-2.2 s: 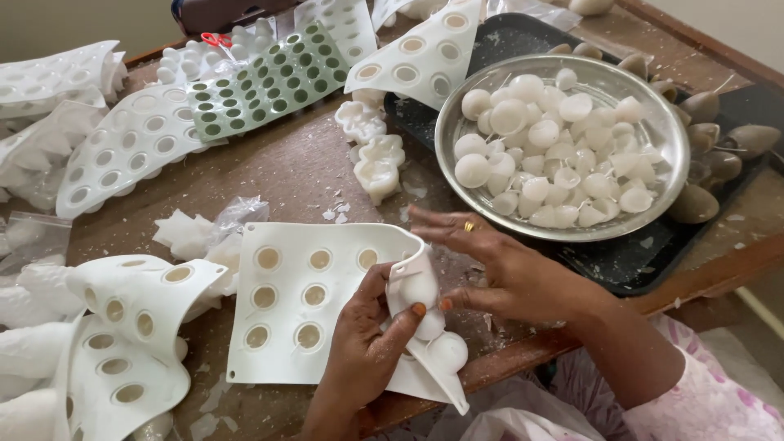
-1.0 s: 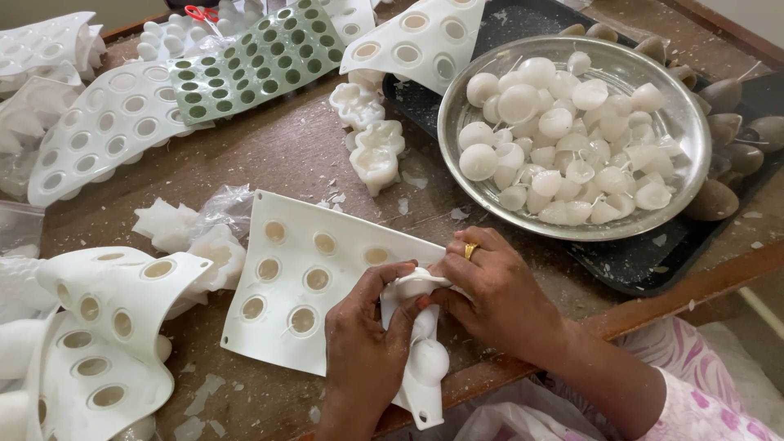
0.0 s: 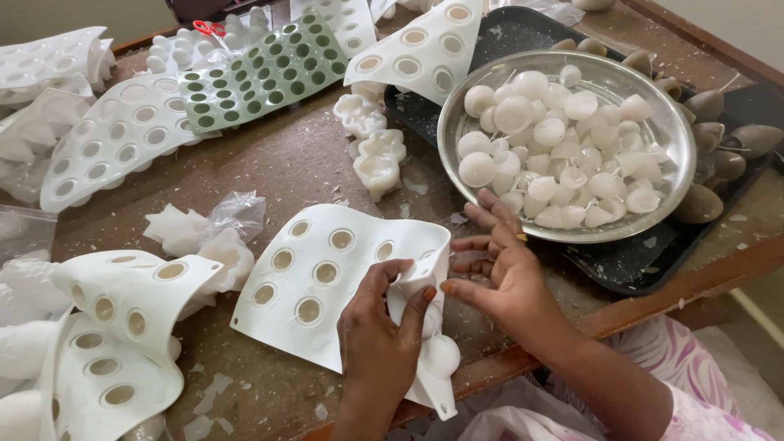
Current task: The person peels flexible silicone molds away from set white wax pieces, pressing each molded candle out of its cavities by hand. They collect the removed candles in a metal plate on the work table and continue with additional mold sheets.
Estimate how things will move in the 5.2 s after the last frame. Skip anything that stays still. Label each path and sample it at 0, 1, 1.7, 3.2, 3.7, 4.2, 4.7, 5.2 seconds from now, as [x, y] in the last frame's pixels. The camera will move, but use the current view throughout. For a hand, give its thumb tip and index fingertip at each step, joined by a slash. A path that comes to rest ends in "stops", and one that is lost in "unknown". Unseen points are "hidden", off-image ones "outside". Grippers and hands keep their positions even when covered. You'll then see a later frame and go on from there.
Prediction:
left hand: [431, 290]/[407, 269] [432, 294]/[411, 279] [426, 305]/[405, 271] [426, 294]/[395, 270] [428, 293]/[406, 261] [422, 294]/[419, 258] [411, 302]/[420, 273] [420, 299]/[419, 268]
right hand: [448, 285]/[471, 203] [571, 222]/[482, 221] [440, 303]/[427, 262] [439, 293]/[424, 267] [437, 293]/[431, 273] [432, 293]/[430, 267] [431, 294]/[433, 271] [434, 292]/[435, 256]

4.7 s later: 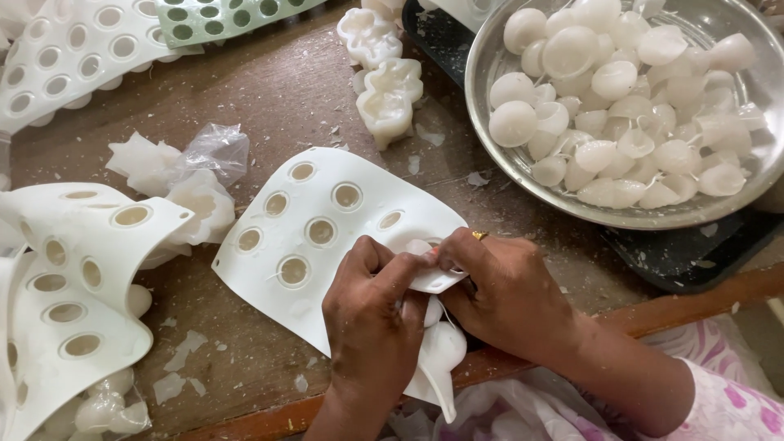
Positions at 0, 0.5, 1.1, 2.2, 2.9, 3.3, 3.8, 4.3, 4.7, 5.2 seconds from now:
white silicone mold with round cavities: [343, 260] [343, 258] [346, 260] [365, 290] [403, 288] [406, 284] [393, 290] [361, 301] [354, 287] [357, 277]
round white wax candle: [419, 250] [426, 250] [435, 251] [439, 284] [504, 234] [513, 221] hidden hidden hidden hidden
left hand: [414, 287]/[429, 254] [426, 285]/[428, 248] [429, 279]/[417, 258] [403, 348]/[414, 312] [403, 346]/[383, 286] [273, 316]/[237, 349] [256, 298]/[244, 310] [249, 302]/[180, 258] [257, 290]/[171, 253] [420, 339]/[407, 307]
right hand: [440, 278]/[445, 253] [442, 275]/[450, 234] [442, 294]/[421, 229] [452, 305]/[426, 268] [498, 258]/[493, 227] [505, 245]/[485, 219] [479, 313]/[453, 293] [513, 352]/[469, 321] [497, 363]/[463, 338] [474, 345]/[479, 319]

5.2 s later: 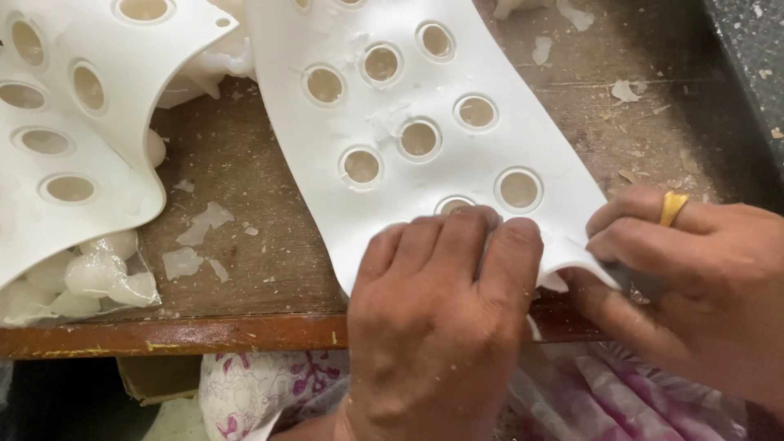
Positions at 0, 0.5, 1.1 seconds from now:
left hand: [524, 258]/[524, 208] [479, 298]/[497, 260] [512, 273]/[528, 202]
right hand: [572, 282]/[594, 253] [565, 322]/[566, 290] [532, 328]/[554, 303]

